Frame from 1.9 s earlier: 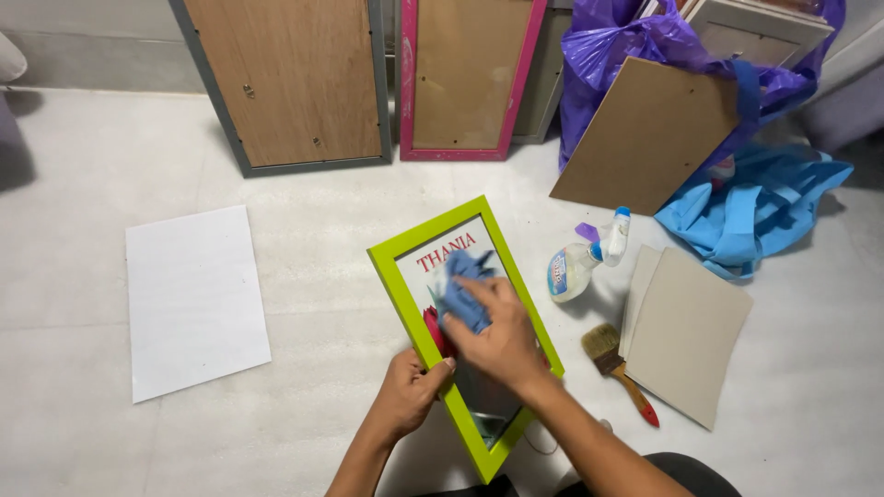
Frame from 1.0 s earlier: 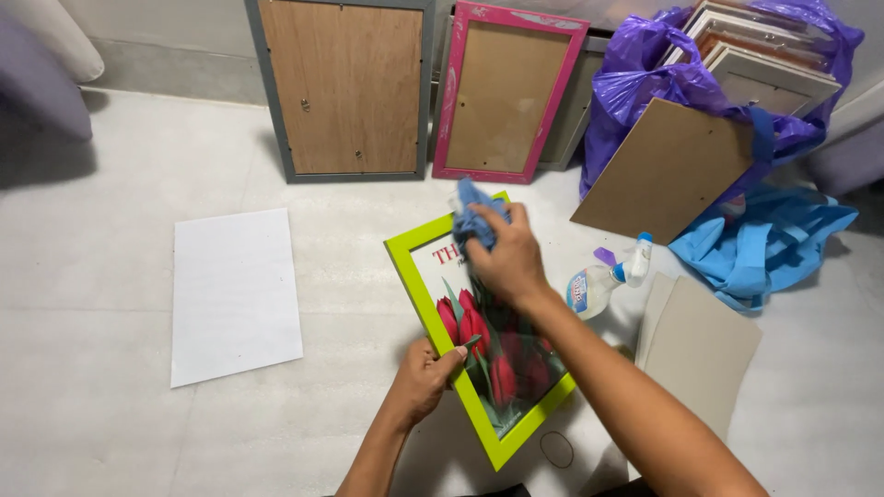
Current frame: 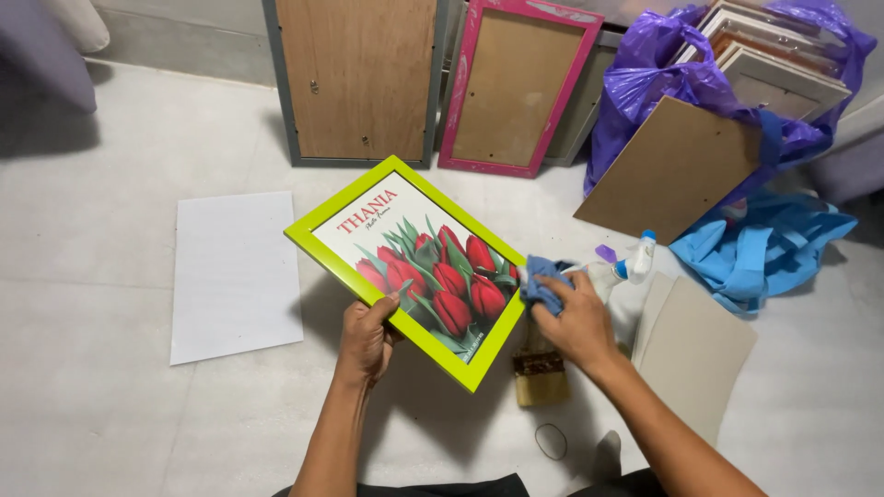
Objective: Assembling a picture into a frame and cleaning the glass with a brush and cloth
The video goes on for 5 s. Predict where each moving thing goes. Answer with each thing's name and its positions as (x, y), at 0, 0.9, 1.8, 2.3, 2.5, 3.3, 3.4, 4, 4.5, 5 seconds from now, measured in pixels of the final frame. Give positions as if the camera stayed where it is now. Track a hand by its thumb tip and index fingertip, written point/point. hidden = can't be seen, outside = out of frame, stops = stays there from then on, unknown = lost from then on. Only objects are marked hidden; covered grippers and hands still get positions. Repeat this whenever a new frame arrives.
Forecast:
lime green picture frame with tulip print: (417, 266) (404, 268) (428, 280) (413, 272) (411, 273) (478, 322) (482, 331) (424, 286) (459, 310) (445, 269)
blue and white cleaning cloth: (547, 283) (463, 272) (459, 255) (471, 332) (465, 316) (469, 289) (481, 278) (565, 337) (571, 329) (580, 318)
left hand: (394, 297)/(393, 298) (400, 292)/(396, 299) (417, 303)/(415, 313) (397, 304)/(401, 311) (396, 309)/(400, 314) (452, 356)/(454, 366) (464, 358)/(458, 367) (395, 314)/(395, 310) (393, 327)/(396, 318) (319, 270)/(363, 255)
right hand: (539, 311)/(535, 282) (468, 297)/(464, 273) (466, 285)/(452, 257) (471, 362)/(462, 335) (471, 349)/(458, 323) (467, 338)/(447, 303) (486, 309)/(470, 279) (554, 316)/(557, 303) (519, 313)/(514, 309) (517, 331)/(512, 331)

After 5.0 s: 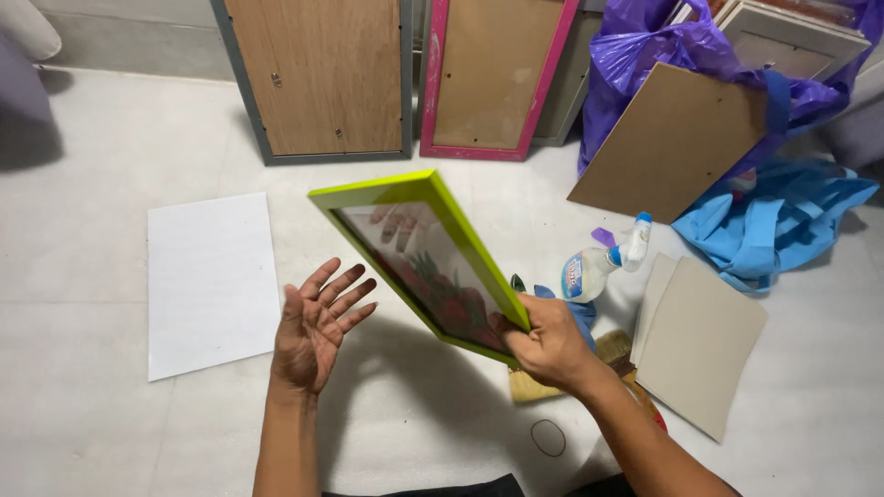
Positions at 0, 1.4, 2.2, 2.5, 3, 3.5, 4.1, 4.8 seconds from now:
lime green picture frame with tulip print: (425, 269) (403, 315) (412, 311) (410, 313) (398, 310) (405, 311) stops
blue and white cleaning cloth: (575, 316) (575, 316) (530, 339) (554, 348) (548, 366) stops
wide paintbrush with green-tipped handle: (530, 370) (530, 370) (530, 370) (530, 370) (530, 370) (515, 345) (513, 354) (417, 352)
left hand: (285, 281)/(338, 259) (338, 329)/(329, 320) (338, 322)/(309, 314) (340, 324)/(310, 321) (332, 322)/(305, 323) (341, 345)/(306, 335) (349, 344)/(309, 330) (348, 339)/(311, 333)
right hand: (506, 332)/(500, 333) (452, 357)/(424, 332) (550, 320)/(546, 321) (565, 331)/(577, 320) (502, 326)/(504, 318) (520, 331)/(536, 335) (524, 329)/(538, 331) (456, 354)/(451, 345)

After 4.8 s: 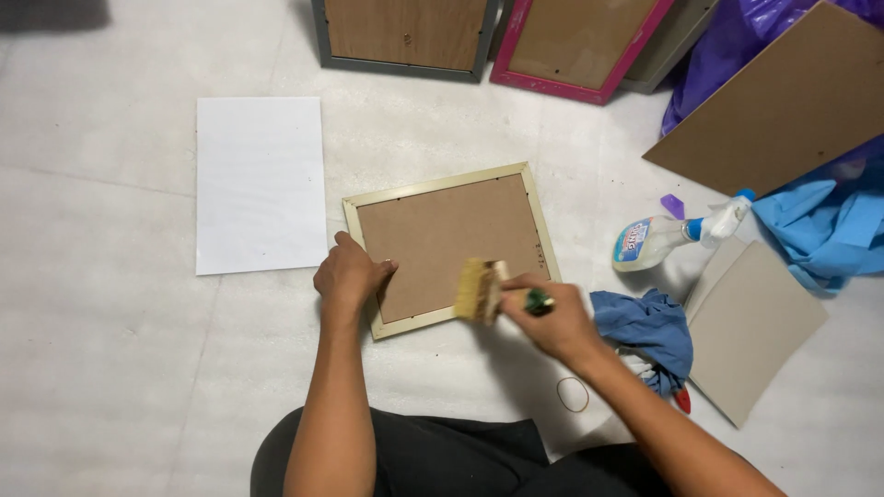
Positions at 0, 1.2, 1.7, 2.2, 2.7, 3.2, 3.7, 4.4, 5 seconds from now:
wide paintbrush with green-tipped handle: (497, 293) (532, 183) (365, 297) (342, 243) (461, 178) (545, 190) (440, 283) (469, 283) (381, 304)
left hand: (390, 265)/(353, 253) (486, 313)/(476, 277) (496, 317)/(481, 285) (502, 328)/(481, 273) (528, 335)/(513, 279) (487, 289)/(487, 290) (376, 220)/(369, 207) (374, 216)/(363, 212) (348, 198)/(344, 215)
right hand: (506, 298)/(501, 289) (543, 161)/(550, 175) (365, 300)/(372, 290) (356, 250)/(352, 234) (475, 184)/(469, 168) (550, 185)/(552, 177) (457, 287)/(448, 278) (492, 285)/(481, 276) (376, 299)/(394, 300)

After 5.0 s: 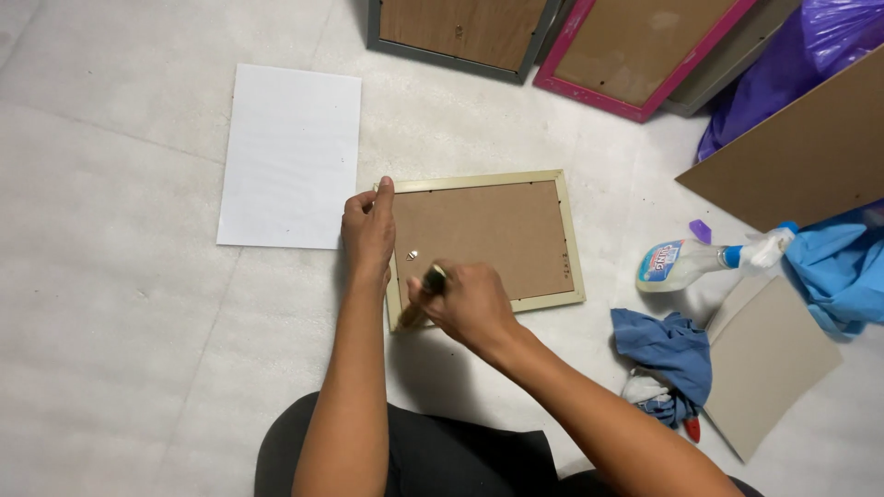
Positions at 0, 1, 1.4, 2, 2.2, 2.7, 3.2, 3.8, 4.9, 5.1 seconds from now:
wide paintbrush with green-tipped handle: (423, 297) (507, 253) (579, 265) (530, 301) (631, 288) (546, 182) (478, 189) (461, 280) (641, 299) (584, 364)
left hand: (389, 182)/(377, 198) (378, 176)/(376, 191) (386, 175)/(382, 190) (427, 206)/(398, 199) (439, 234)/(410, 204) (505, 303)/(501, 281) (501, 314)/(489, 296) (419, 194)/(420, 218) (427, 208)/(417, 202) (425, 210)/(407, 205)
right hand: (410, 290)/(425, 293) (518, 252)/(513, 237) (592, 264)/(586, 250) (536, 302)/(533, 289) (643, 286)/(642, 280) (556, 157)/(561, 174) (487, 178)/(490, 173) (473, 277)/(469, 267) (633, 289)/(628, 286) (527, 371)/(528, 351)

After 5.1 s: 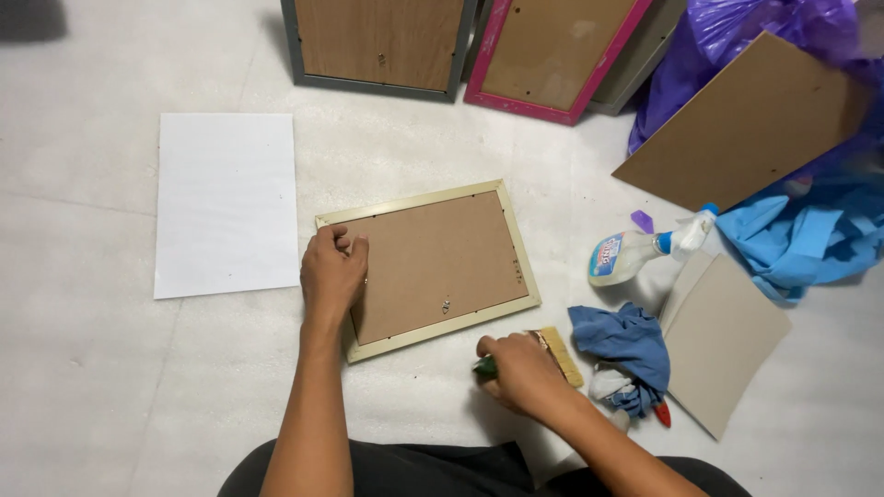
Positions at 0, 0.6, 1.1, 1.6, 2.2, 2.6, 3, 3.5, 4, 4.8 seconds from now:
lime green picture frame with tulip print: (428, 268) (420, 261) (420, 261) (423, 254) (423, 256) (423, 257) (420, 256) (422, 255) (428, 255) (435, 250)
blue and white cleaning cloth: (623, 353) (623, 353) (623, 353) (623, 353) (590, 335) (524, 288) (541, 290) (543, 289) (434, 252) (407, 240)
wide paintbrush with green-tipped handle: (535, 360) (498, 366) stops
left hand: (360, 238)/(344, 236) (347, 268)/(313, 280) (335, 261)/(329, 284) (356, 248)/(343, 264) (358, 241)/(338, 273) (359, 239)/(339, 271) (362, 240)/(340, 271) (361, 238)/(343, 269) (336, 222)/(346, 267) (354, 233)/(351, 265)
right hand: (487, 377)/(486, 357) (520, 291)/(533, 266) (521, 290)/(534, 272) (544, 289)/(546, 270) (584, 321)/(592, 303) (531, 294)/(538, 278) (535, 292)/(541, 274) (544, 288)/(546, 272) (484, 231)/(474, 203) (421, 250)/(434, 224)

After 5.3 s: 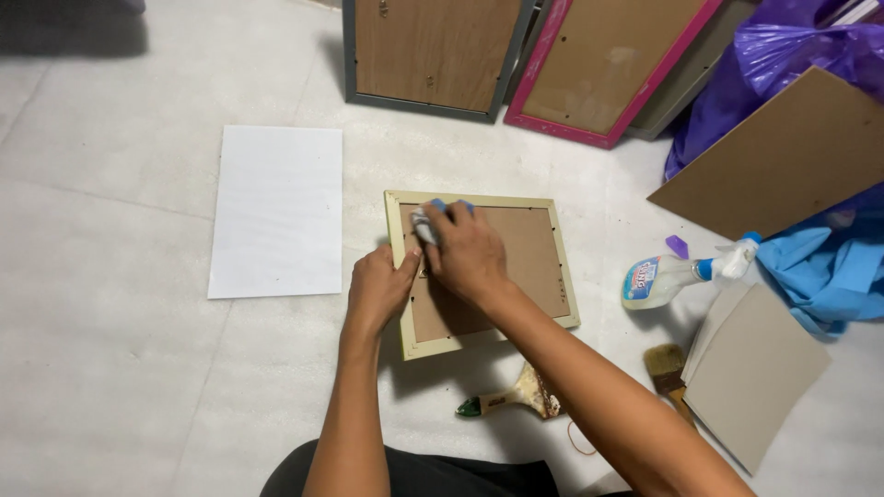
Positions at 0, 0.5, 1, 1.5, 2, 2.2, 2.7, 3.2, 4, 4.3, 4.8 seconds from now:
blue and white cleaning cloth: (434, 224) (536, 230) (536, 238) (508, 277) (538, 314) (533, 311) (488, 345) (538, 346) (575, 318) (577, 301) (580, 259)
right hand: (433, 245)/(429, 212) (536, 244)/(537, 225) (539, 253)/(539, 231) (518, 288)/(510, 265) (548, 325)/(540, 306) (539, 326)/(537, 306) (497, 360)/(498, 334) (549, 355)/(541, 337) (588, 318)/(580, 308) (586, 304)/(579, 295) (595, 260)/(585, 250)

